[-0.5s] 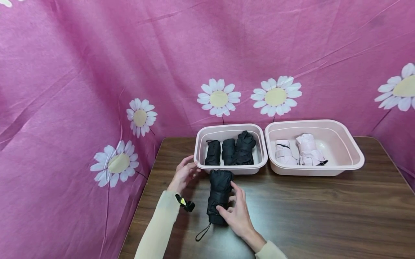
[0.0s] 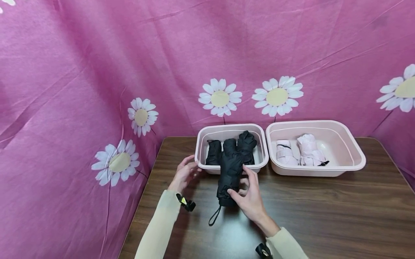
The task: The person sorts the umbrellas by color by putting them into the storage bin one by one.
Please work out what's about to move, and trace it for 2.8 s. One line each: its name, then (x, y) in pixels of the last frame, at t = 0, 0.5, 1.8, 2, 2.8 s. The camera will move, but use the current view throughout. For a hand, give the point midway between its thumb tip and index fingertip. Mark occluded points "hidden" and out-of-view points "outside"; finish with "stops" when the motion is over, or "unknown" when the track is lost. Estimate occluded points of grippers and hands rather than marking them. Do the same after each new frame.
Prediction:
folded black umbrella: (230, 178) (237, 159) (232, 145) (231, 145) (222, 148)
right hand: (239, 179) (248, 160) (243, 144) (244, 143) (244, 151)

